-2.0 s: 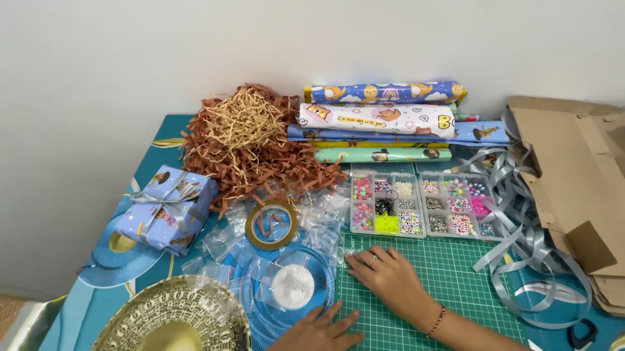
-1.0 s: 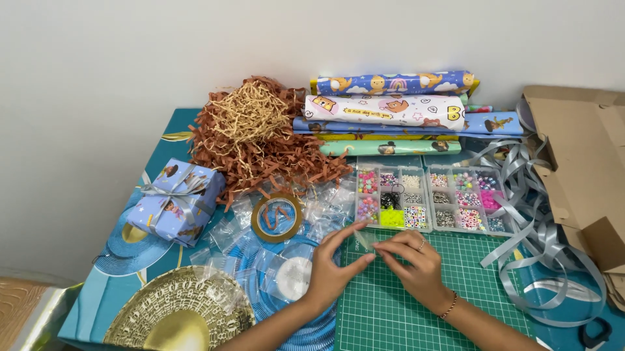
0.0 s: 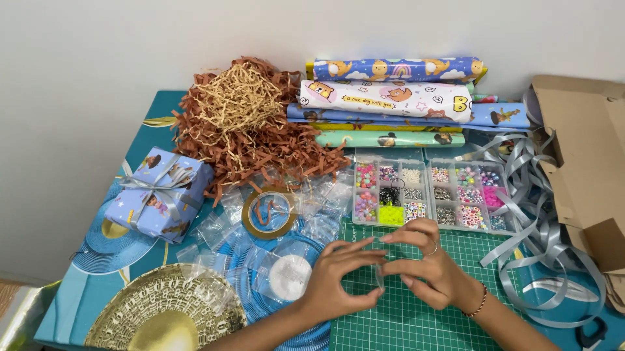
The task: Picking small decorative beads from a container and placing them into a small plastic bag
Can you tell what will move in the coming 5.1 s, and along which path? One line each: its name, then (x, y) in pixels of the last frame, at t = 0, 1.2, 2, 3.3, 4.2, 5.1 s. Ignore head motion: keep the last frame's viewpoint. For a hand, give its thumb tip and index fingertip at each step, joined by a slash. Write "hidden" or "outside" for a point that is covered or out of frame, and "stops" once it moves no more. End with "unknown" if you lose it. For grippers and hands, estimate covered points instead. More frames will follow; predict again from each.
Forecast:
small clear plastic bag: (377, 274) (370, 279) (372, 284) (371, 277) (363, 261) (366, 262)
left hand: (382, 291)/(386, 264) (385, 298)/(387, 268) (378, 303)/(384, 272) (381, 294)/(381, 270) (374, 278)/(370, 246) (377, 281)/(376, 250)
right hand: (406, 274)/(382, 274) (380, 280)/(380, 274) (382, 293)/(378, 287) (363, 219)/(361, 211) (371, 262)/(364, 256) (367, 209)/(370, 207)

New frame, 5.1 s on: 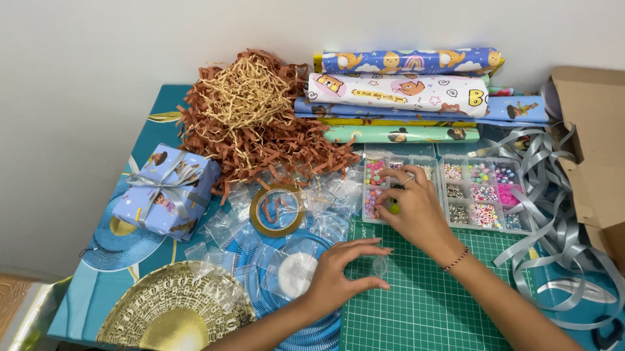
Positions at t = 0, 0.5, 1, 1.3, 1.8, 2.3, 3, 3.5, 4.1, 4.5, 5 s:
small purple bead: hidden (378, 210) (381, 257) hidden hidden hidden hidden hidden hidden hidden hidden
small purple bead: hidden hidden hidden hidden hidden hidden hidden hidden (381, 217) (378, 253) (377, 255)
left hand: (390, 286)/(388, 253) (388, 281)/(385, 246) (385, 277)/(382, 246) (386, 278)/(385, 245) (388, 280)/(387, 249) (385, 274)/(382, 243) (386, 278)/(386, 253) (387, 282)/(386, 254) (384, 275)/(381, 243) stops
right hand: (378, 209)/(381, 207) (381, 218)/(384, 207) (385, 265)/(377, 255) (396, 205)/(393, 200) (371, 212)/(369, 203) (387, 214)/(382, 210) (393, 206)/(393, 203) (374, 204)/(371, 193) (382, 221)/(378, 217) (383, 261)/(373, 255) (381, 262)/(371, 257)

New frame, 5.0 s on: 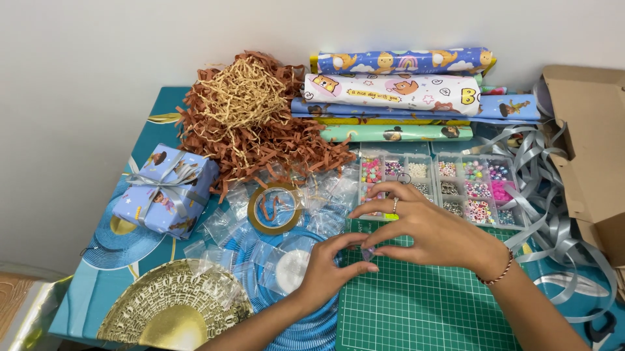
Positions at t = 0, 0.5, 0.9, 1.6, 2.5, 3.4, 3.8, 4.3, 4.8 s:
small clear plastic bag: (367, 253) (372, 262) (366, 249) (365, 246) (363, 246) (356, 245) (357, 241) (364, 242) (359, 243)
left hand: (378, 267)/(373, 239) (359, 247)/(379, 235) (369, 254)/(379, 246) (372, 257)/(377, 249) (366, 251)/(365, 255) (356, 252)/(358, 250) (357, 245)/(362, 241) (364, 253)/(370, 242) (362, 251)/(366, 251)
right hand: (375, 256)/(365, 251) (370, 257)/(361, 251) (368, 247)/(364, 240) (371, 243)/(369, 239) (367, 244)/(366, 236) (360, 250)/(358, 242) (364, 243)/(361, 231) (370, 237)/(369, 225) (366, 242)/(366, 234)

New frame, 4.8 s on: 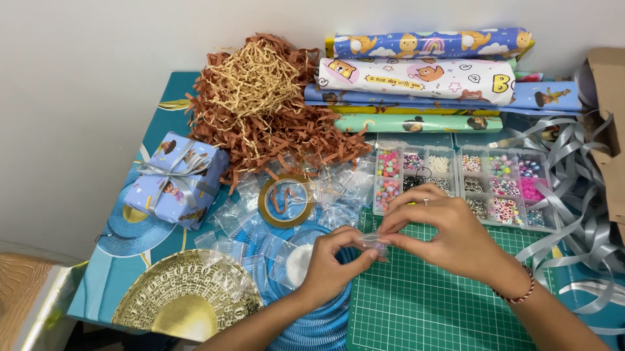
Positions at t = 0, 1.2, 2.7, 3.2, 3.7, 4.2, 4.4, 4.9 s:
small clear plastic bag: (374, 244) (372, 244) (374, 265) (377, 270) (383, 273) (381, 256) stops
small purple bead: hidden hidden hidden hidden hidden hidden (394, 197) (380, 251)
left hand: (377, 251)/(382, 252) (385, 259)/(384, 246) (369, 265)/(386, 251) (383, 289)/(392, 258) (387, 282)/(389, 267) (388, 273)/(387, 243) (384, 266)/(384, 240) (382, 266)/(382, 240)
right hand: (382, 244)/(382, 235) (383, 242)/(382, 223) (386, 263)/(378, 253) (405, 248)/(388, 227) (392, 195)/(388, 186) (388, 190)/(382, 181) (398, 201)/(386, 192) (389, 254)/(378, 253)

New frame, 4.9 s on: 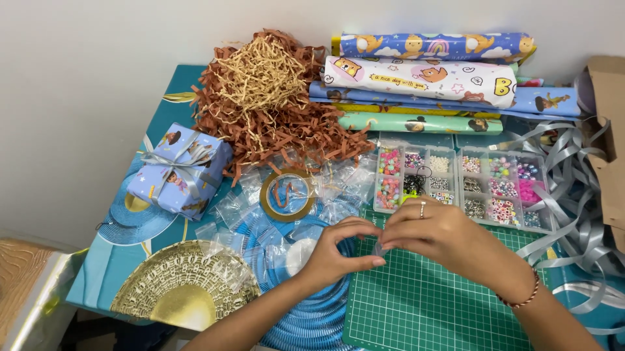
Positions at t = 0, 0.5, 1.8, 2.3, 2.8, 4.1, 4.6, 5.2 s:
small clear plastic bag: (378, 249) (377, 247) (374, 240) (380, 252) (351, 251) (324, 272) (324, 272) hidden
small clear plastic bag: hidden hidden hidden hidden hidden (318, 230) (322, 233) (401, 240)
left hand: (383, 262)/(383, 236) (379, 260)/(383, 235) (378, 242)/(377, 236) (375, 240)/(377, 239) (287, 236)/(289, 228) (322, 248)/(325, 217) (330, 249)/(332, 219) (396, 252)/(401, 224)
right hand: (391, 249)/(380, 247) (384, 249)/(375, 234) (380, 246)/(374, 225) (383, 240)/(374, 220) (363, 243)/(355, 247) (379, 259)/(370, 255) (382, 257)/(376, 256) (408, 243)/(400, 241)

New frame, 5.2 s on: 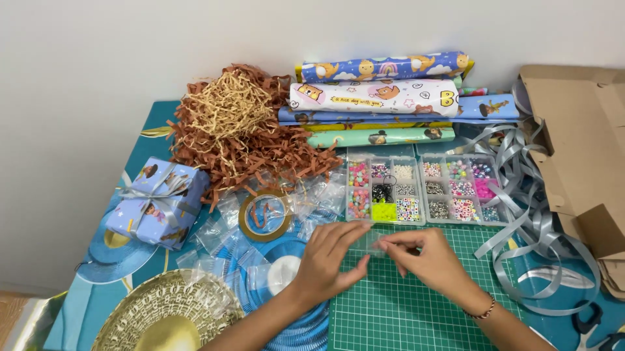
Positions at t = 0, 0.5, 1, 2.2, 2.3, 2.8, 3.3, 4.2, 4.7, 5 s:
small clear plastic bag: (373, 244) (362, 254) (363, 256) (368, 269) (368, 268) (361, 262) (365, 277) (366, 278) (368, 278) (364, 276)
left hand: (369, 255)/(369, 227) (376, 272)/(365, 267) (363, 261)/(360, 275) (376, 282)/(372, 248) (377, 280)/(372, 252) (372, 273)/(364, 246) (377, 286)/(363, 270) (378, 286)/(368, 274) (374, 294)/(369, 266) (374, 290)/(364, 272)
right hand: (381, 246)/(375, 245) (367, 262)/(371, 265) (365, 259)/(366, 269) (374, 272)/(378, 282) (373, 272)/(376, 283) (390, 276)/(374, 265) (382, 301)/(367, 279) (379, 304)/(373, 288) (379, 300)/(379, 286) (377, 299)/(364, 279)

